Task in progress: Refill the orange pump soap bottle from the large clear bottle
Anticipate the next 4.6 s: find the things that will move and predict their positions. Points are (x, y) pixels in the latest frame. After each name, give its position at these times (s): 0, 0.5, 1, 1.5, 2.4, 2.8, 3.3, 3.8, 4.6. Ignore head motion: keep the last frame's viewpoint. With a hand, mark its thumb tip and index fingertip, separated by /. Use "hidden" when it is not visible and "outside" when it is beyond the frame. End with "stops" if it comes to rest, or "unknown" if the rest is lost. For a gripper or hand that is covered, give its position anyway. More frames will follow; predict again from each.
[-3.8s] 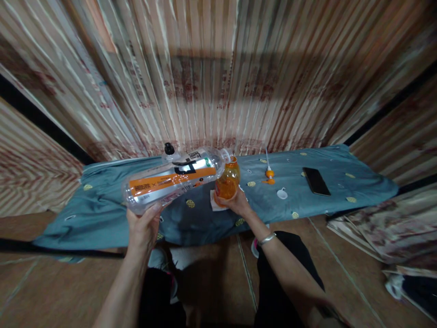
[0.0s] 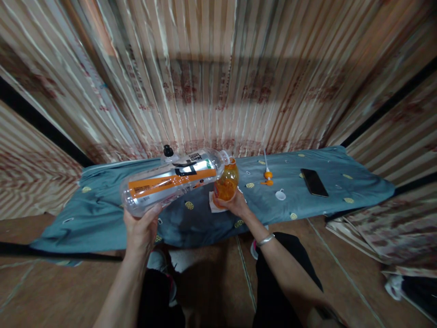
left hand: (164, 199)/(150, 187) (163, 200)/(148, 186) (165, 200)/(149, 184) (165, 200)/(150, 191) (164, 200)/(149, 188) (164, 198)/(150, 185) (164, 198)/(150, 182) (164, 198)/(150, 185) (164, 197)/(146, 176)

